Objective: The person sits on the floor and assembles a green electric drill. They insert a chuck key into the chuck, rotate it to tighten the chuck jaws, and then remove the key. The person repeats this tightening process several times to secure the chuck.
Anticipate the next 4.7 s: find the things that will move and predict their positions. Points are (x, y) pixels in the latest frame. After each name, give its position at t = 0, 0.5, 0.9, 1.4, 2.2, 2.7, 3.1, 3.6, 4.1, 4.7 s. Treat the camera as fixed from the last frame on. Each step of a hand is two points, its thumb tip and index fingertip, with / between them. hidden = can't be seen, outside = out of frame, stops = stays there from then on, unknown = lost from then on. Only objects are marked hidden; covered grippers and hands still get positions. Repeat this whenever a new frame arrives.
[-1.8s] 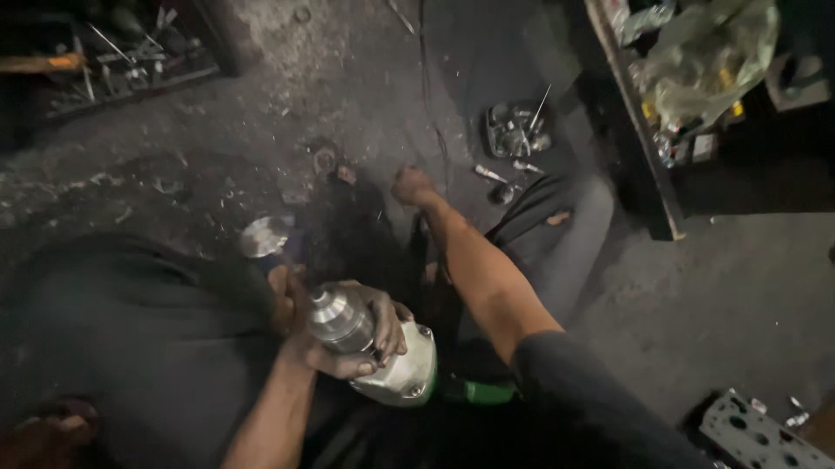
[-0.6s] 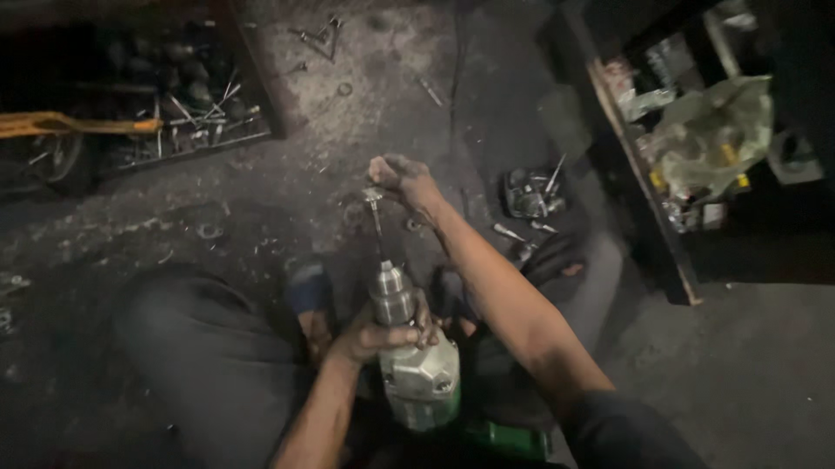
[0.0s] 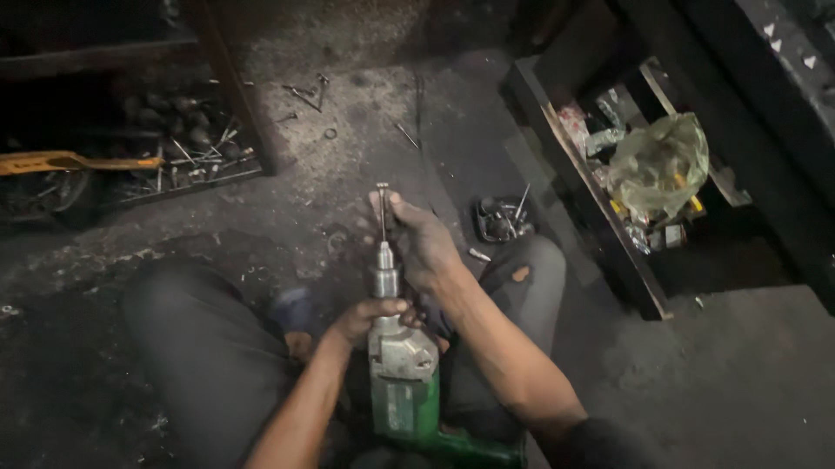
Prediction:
green electric drill: (403, 371) (404, 375) (407, 370) (408, 368) (411, 365) (413, 365) (412, 366) (413, 365) (426, 360) (403, 321)
steel engine valve: (384, 212) (388, 198) (393, 197) (392, 195) (393, 211) (395, 214) (398, 204) (401, 198) (427, 203) (414, 206)
small greenish sandpaper piece: (378, 205) (386, 218) (389, 225) (389, 231) (387, 196) (381, 199) (407, 189) (368, 220) hidden hidden
left hand: (396, 306)/(408, 314) (406, 309)/(413, 311) (409, 307)/(417, 312) (409, 304)/(416, 305) (412, 290)/(417, 297) (416, 288)/(419, 294) (416, 290)/(418, 298) (419, 289)/(423, 294) (442, 291)/(448, 287) (418, 290)/(426, 289)
right hand: (398, 195)/(377, 196) (389, 198)/(385, 211) (389, 203)/(387, 216) (386, 208)/(384, 222) (398, 185)/(387, 192) (387, 183)/(384, 187) (413, 179)/(399, 185) (399, 202)/(406, 173) (400, 202)/(393, 196) (367, 243)/(367, 242)

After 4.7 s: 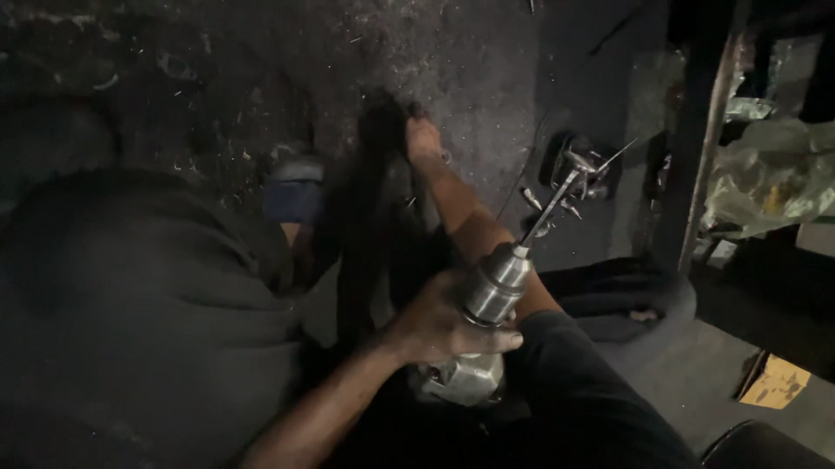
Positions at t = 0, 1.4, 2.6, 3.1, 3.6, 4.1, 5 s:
green electric drill: (467, 358) (517, 458) (511, 433) (497, 439) (470, 408) (459, 382) (462, 377)
steel engine valve: (553, 203) (672, 360) (595, 402) (598, 296) (532, 222) (502, 205) (520, 185)
small greenish sandpaper piece: hidden hidden hidden hidden (512, 194) (480, 144) (545, 128)
left hand: (510, 343)/(506, 318) outside/(558, 431) outside/(539, 389) (531, 427)/(542, 385) (503, 361)/(503, 337) (488, 312)/(483, 311) (492, 317)/(488, 311)
right hand: (408, 119)/(407, 116) (773, 431)/outside outside (736, 263)/(669, 231) (600, 284)/(566, 225) (551, 199)/(537, 190) (615, 200)/(584, 169)

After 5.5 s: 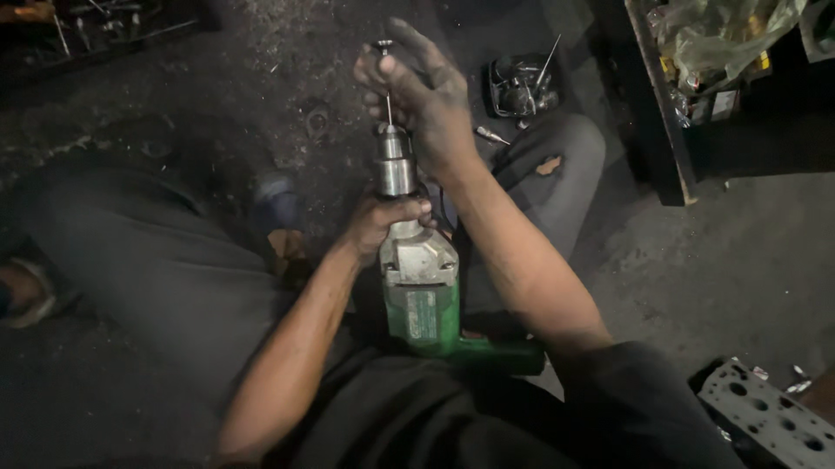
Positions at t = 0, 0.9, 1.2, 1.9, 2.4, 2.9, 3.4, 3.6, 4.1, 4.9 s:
green electric drill: (420, 276) (421, 282) (420, 280) (420, 276) (397, 264) (381, 266) (360, 270) (352, 216) (354, 216) (379, 348)
steel engine valve: (386, 81) (382, 81) (379, 83) (374, 85) (299, 66) (142, 57) (112, 12) outside outside (349, 123)
small greenish sandpaper piece: (376, 63) (382, 35) (380, 41) (378, 52) (415, 122) stops
left hand: (420, 207)/(425, 203) (423, 210)/(425, 202) (420, 207)/(426, 204) (418, 199)/(422, 201) (371, 166)/(373, 168) (328, 205)/(323, 139) (229, 184)/(209, 162) (211, 190)/(203, 159) (259, 119)/(263, 79) (351, 207)/(411, 236)
right hand: (390, 67)/(395, 27) (400, 44)/(392, 23) (391, 50)/(382, 26) (370, 44)/(370, 39) (488, 367)/(459, 296) (496, 293)/(468, 260) (497, 263)/(489, 235) (484, 306)/(473, 288) (483, 266)/(461, 235) (417, 160)/(396, 149)

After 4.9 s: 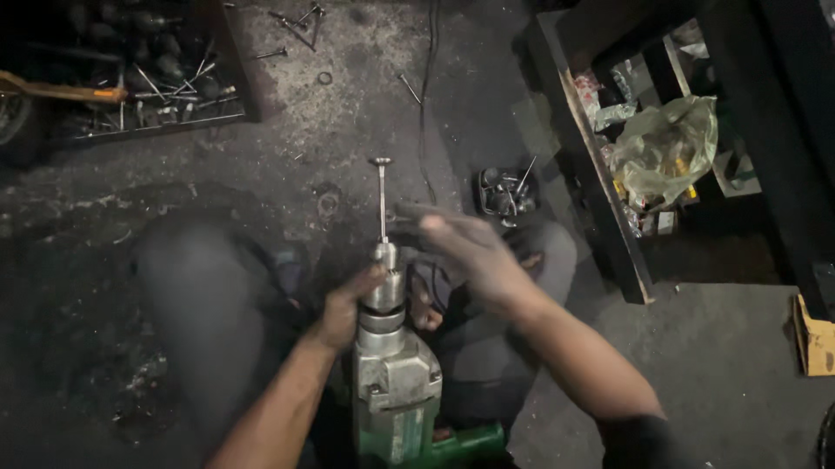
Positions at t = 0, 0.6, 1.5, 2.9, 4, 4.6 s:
green electric drill: (397, 391) (357, 321) (376, 314) (396, 339) (393, 310) (385, 323)
steel engine valve: (382, 198) (310, 115) (295, 67) stops
steel engine valve: (410, 89) (410, 89) (349, 85) (377, 150) (283, 135) (341, 142)
left hand: (378, 263)/(424, 291) (369, 307)/(367, 291) (377, 279)/(375, 255) (342, 220)/(396, 235) (331, 216)/(353, 221) (366, 247)/(379, 246)
right hand: (433, 228)/(413, 219) (330, 148)/(335, 151) (352, 98)/(351, 102) (423, 164)/(413, 161) (451, 378)/(459, 325) (475, 312)/(463, 270)

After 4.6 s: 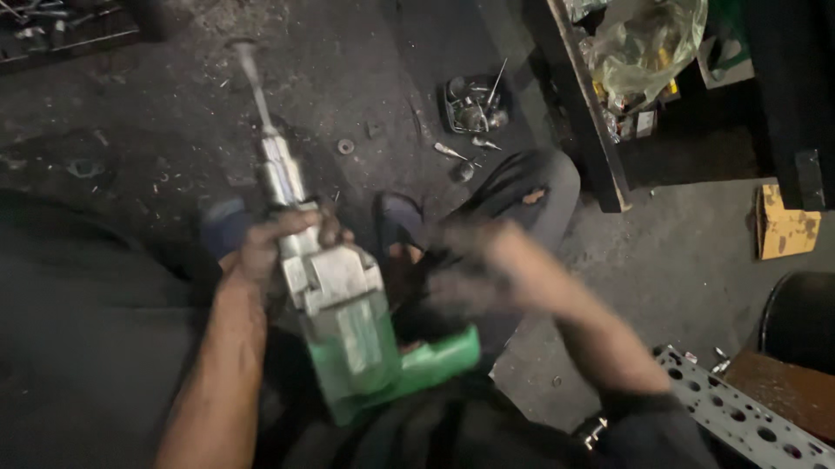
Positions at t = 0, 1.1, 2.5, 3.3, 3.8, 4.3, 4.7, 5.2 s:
steel engine valve: (254, 86) (273, 82) (314, 81) (332, 92) (337, 77) (340, 81) (343, 82) (320, 90)
small gray abrasive ring: (344, 146) (320, 50) (327, 52) (349, 50) (342, 49) (350, 52) (351, 50) (342, 63)
left hand: (308, 219)/(326, 213) (321, 218)/(333, 208) (335, 236)/(357, 229) (355, 231)/(367, 218) (353, 231)/(372, 225) (356, 233)/(375, 226) (360, 232)/(375, 220) (340, 231)/(361, 228)
right hand: (439, 287)/(423, 239) (316, 51)/(307, 41) (346, 44)/(301, 25) (363, 53)/(333, 39) (365, 42)/(315, 38) (363, 45)/(324, 26) (368, 52)/(329, 31) (343, 75)/(324, 76)

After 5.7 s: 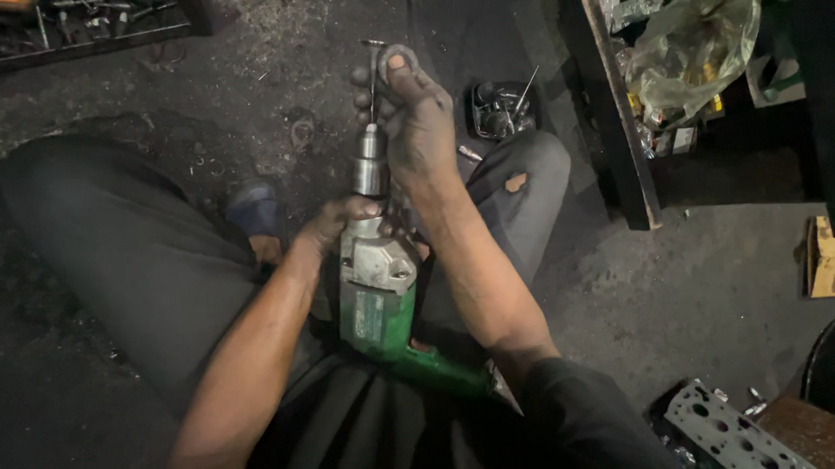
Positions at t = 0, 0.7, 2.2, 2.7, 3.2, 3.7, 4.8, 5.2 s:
steel engine valve: (373, 81) (376, 85) (380, 90) (379, 90) (380, 91) (382, 90) (379, 99) (376, 101)
small gray abrasive ring: (397, 63) (401, 67) (401, 73) (404, 73) (399, 76) stops

